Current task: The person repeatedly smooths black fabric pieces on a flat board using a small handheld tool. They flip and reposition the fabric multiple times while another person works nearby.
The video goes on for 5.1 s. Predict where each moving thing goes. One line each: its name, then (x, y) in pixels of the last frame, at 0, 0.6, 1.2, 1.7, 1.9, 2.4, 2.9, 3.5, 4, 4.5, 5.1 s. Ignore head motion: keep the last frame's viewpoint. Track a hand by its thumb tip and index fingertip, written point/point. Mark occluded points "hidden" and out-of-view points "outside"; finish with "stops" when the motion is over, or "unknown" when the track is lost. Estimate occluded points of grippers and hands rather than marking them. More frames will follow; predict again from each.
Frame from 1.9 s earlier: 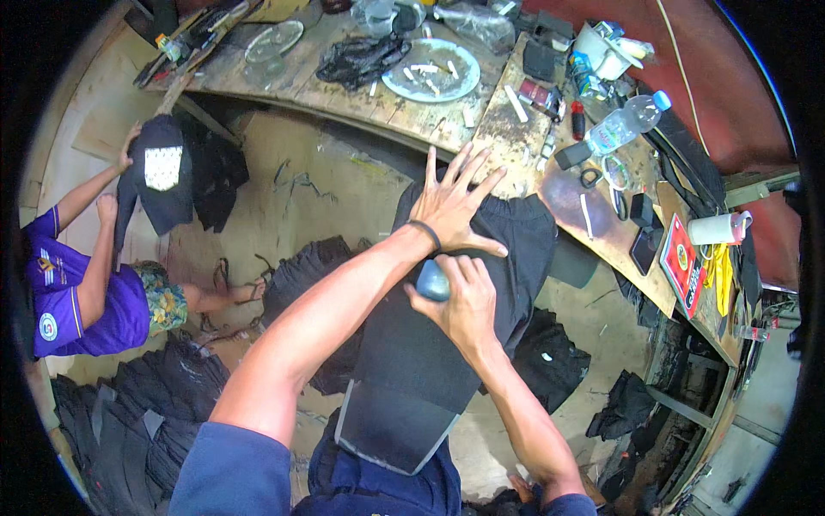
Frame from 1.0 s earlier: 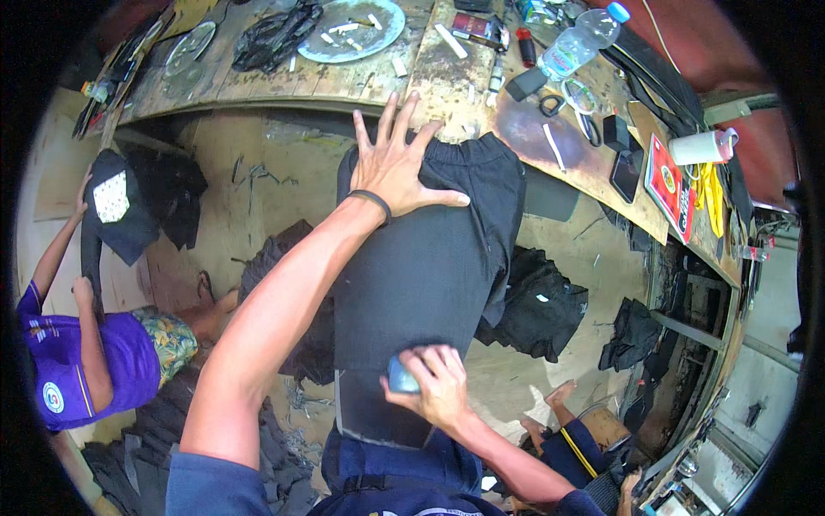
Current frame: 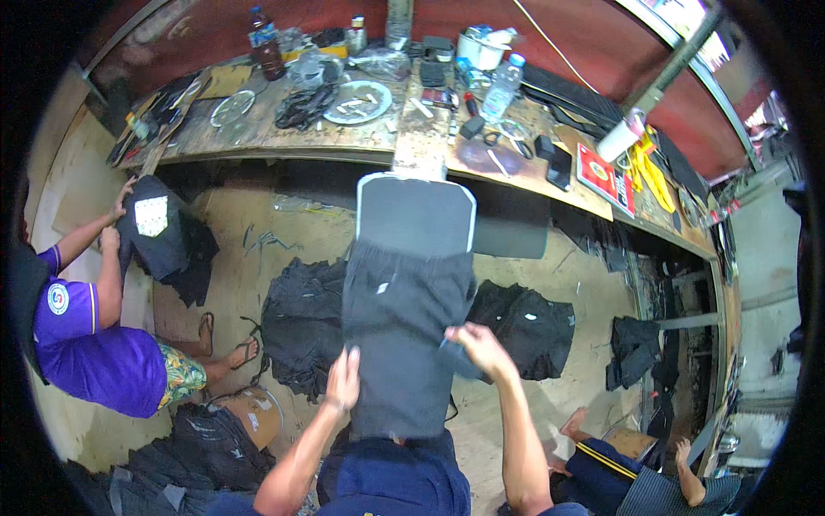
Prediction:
small blue handheld block tool: (459, 356) (566, 445) (469, 431) (390, 458) (408, 459) (455, 457) (479, 385) (480, 360) (407, 354) (386, 349) (419, 348)
black shorts: (402, 338) (548, 410) (524, 322) stops
black shorts with white patterned pocket: (307, 322) (307, 322) (307, 322) (348, 437) (385, 433) (402, 437) (398, 348) (396, 295) (394, 299) (406, 305) (405, 300)
left hand: (355, 349)/(348, 343) (520, 421)/(507, 387) (333, 314)/(321, 291) (383, 482)/(374, 471) (364, 410)/(338, 410) (380, 430)/(357, 425) (434, 341)/(434, 309) (454, 312)/(434, 292) (434, 266)/(430, 248) (433, 265)/(425, 246) (437, 260)/(430, 229)
right hand: (445, 331)/(454, 336) (586, 420)/(593, 408) (460, 415)/(475, 402) (395, 474)/(386, 445) (464, 429)/(467, 419) (432, 443)/(437, 433) (445, 354)/(473, 346) (453, 338)/(464, 346) (390, 363)/(408, 326) (370, 345)/(386, 324) (408, 341)/(426, 316)

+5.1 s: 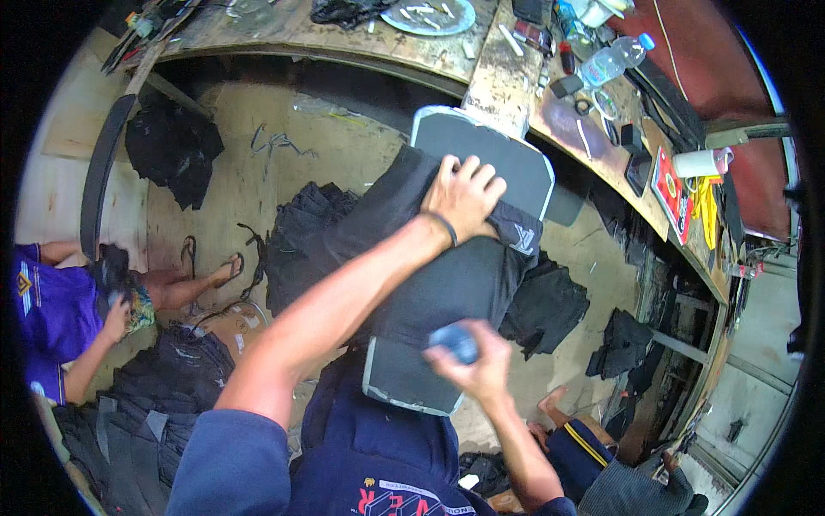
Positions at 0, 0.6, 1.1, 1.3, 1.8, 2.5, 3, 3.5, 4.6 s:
small blue handheld block tool: (452, 343) (332, 296) (543, 176) (555, 238) (460, 336) (428, 304) (451, 271) (514, 298) (424, 311)
black shorts with white patterned pocket: (438, 264) (427, 318) (462, 237) (464, 237) (465, 240) (462, 240) (470, 235) (463, 254) (429, 259)
left hand: (489, 231)/(493, 194) (331, 312)/(333, 305) (492, 221)/(431, 148) (500, 222)/(482, 138) (503, 217)/(490, 138) (508, 219)/(525, 160) (506, 223)/(513, 146) (403, 266)/(406, 258) (487, 296)/(529, 233)
right hand: (441, 332)/(467, 306) (316, 314)/(348, 268) (511, 178)/(550, 176) (524, 233)/(569, 221) (448, 317)/(469, 302) (410, 304)/(427, 290) (440, 282)/(452, 258) (511, 275)/(519, 288) (398, 308)/(431, 293)

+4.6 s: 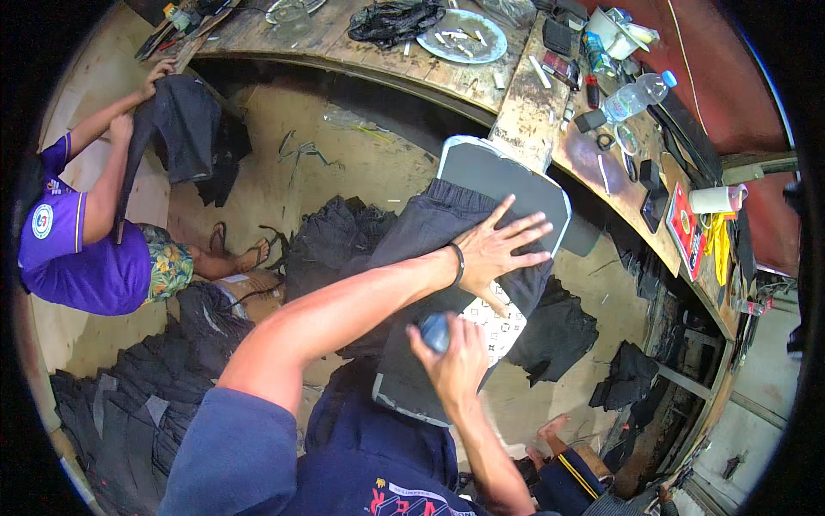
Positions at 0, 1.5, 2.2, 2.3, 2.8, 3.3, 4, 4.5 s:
small blue handheld block tool: (436, 333) (509, 295) (503, 310) (535, 237) (549, 241) (435, 337) (447, 359) (536, 325)
black shorts with white patterned pocket: (445, 284) (459, 291) (452, 319) (465, 275) (459, 272) (468, 281) (464, 288) (463, 275)
left hand: (498, 323)/(543, 265) (441, 292)/(407, 250) (454, 282)/(406, 248) (465, 238)/(416, 195) (493, 275)/(466, 259) (498, 265)/(482, 225) (496, 260)/(498, 169) (456, 240)/(405, 186)
right hand: (411, 328)/(444, 316) (483, 315)/(521, 292) (474, 305)/(531, 293) (499, 256)/(548, 244) (521, 234)/(570, 231) (410, 344)/(435, 310) (428, 355)/(447, 326) (545, 295)/(536, 284)

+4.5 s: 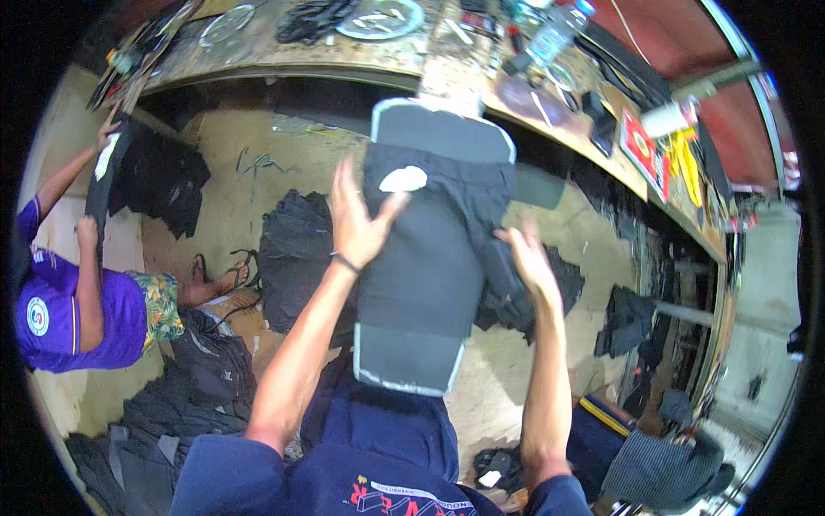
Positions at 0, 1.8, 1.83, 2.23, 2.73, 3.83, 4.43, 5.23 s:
small blue handheld block tool: (507, 266) (463, 423) (467, 422) (495, 355) (489, 307) (393, 306) (415, 304) (344, 273)
black shorts with white patterned pocket: (432, 243) (541, 284) stops
black shorts with white patterned pocket: (299, 264) (401, 394) (403, 388) (414, 312) (425, 230) (428, 233) (436, 240) (437, 308)
left hand: (405, 197)/(348, 158) (363, 385)/(342, 387) (364, 370)/(341, 372) (449, 293)/(443, 263) (475, 232)/(469, 204) (454, 180)/(445, 160) (458, 181)/(449, 152) (353, 317)/(329, 289)
right hand: (507, 231)/(497, 226) (434, 407)/(443, 401) (441, 398)/(449, 394) (461, 321)/(490, 314) (462, 270)/(490, 276) (386, 282)/(403, 266) (409, 280)/(428, 270) (349, 265)/(363, 262)

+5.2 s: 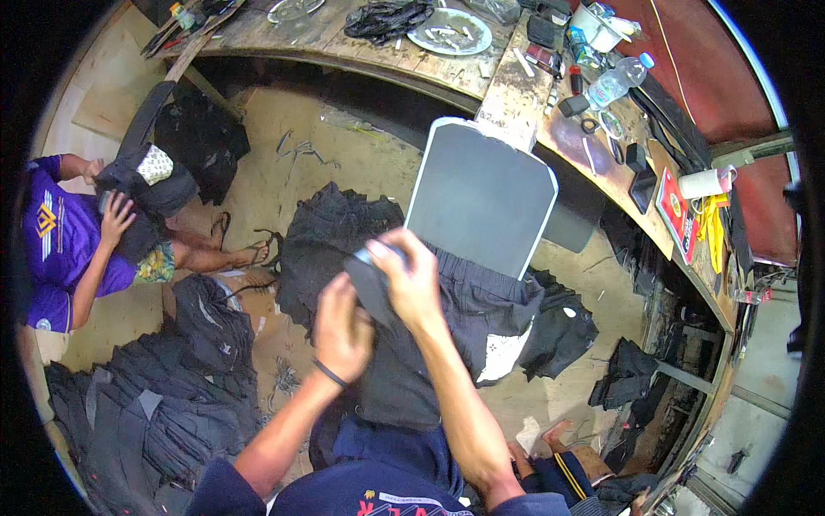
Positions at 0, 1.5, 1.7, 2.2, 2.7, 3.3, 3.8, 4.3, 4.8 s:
small blue handheld block tool: (373, 277) (446, 254) (414, 318) (460, 244) (536, 274) (447, 433) (468, 383) (459, 251) (448, 276)
black shorts with white patterned pocket: (451, 329) (480, 224) (474, 235) (480, 225) (478, 236) (434, 334) (419, 319) (452, 229) (438, 238)
left hand: (369, 322)/(351, 289) (522, 192)/(525, 126) (524, 194)/(536, 133) (528, 195)/(527, 120) (507, 188)/(499, 134) (347, 344)/(337, 346) (437, 350)/(465, 295) (509, 253)/(554, 195) (512, 249)/(553, 191)
right hand: (380, 271)/(393, 270) (423, 279)/(442, 269) (405, 293)/(423, 284) (453, 252)/(471, 238) (532, 249)/(544, 252) (437, 417)/(474, 403) (474, 351)/(474, 355) (436, 254)/(459, 250) (421, 297)/(438, 298)

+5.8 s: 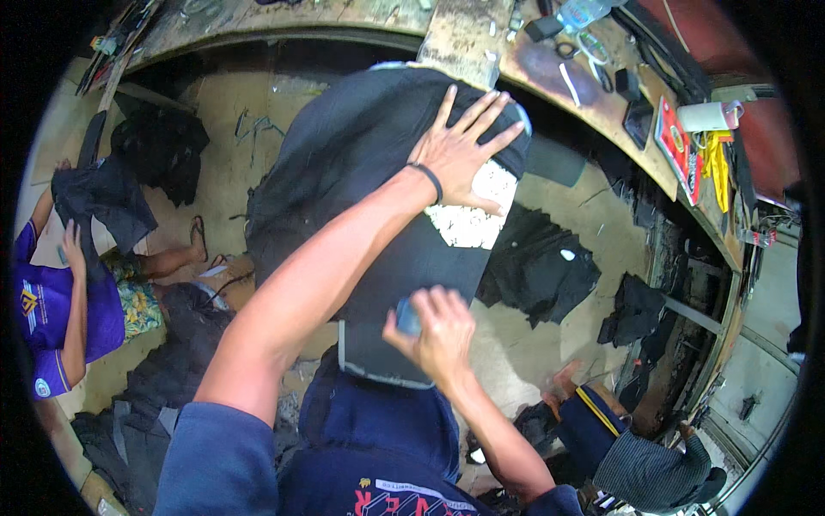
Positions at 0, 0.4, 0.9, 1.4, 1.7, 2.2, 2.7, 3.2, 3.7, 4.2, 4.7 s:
small blue handheld block tool: (409, 317) (469, 294) (418, 363) (441, 361) (439, 265) (460, 335) (485, 207) (490, 207) (398, 284) (379, 320) (443, 209)
black shorts with white patterned pocket: (400, 206) (387, 205) (416, 305) (402, 327) (421, 245) (418, 291) (431, 213) stops
left hand: (497, 211)/(525, 124) (492, 192)/(501, 123) (353, 304)/(356, 287) (393, 311)/(337, 262) (366, 173)/(367, 189) (365, 277)/(358, 254) (452, 207)/(412, 170) (445, 181)/(417, 175) (456, 178)/(451, 115) (464, 169)/(444, 67) (458, 166)/(438, 66)
right hand: (400, 295)/(421, 288) (436, 284)/(469, 259) (399, 364)/(429, 307) (407, 350)/(452, 291) (412, 266)/(458, 203) (457, 289)/(497, 246) (494, 177)/(516, 164) (499, 174)/(512, 166) (384, 279)/(420, 263) (368, 296)/(389, 284) (406, 277)/(427, 268)

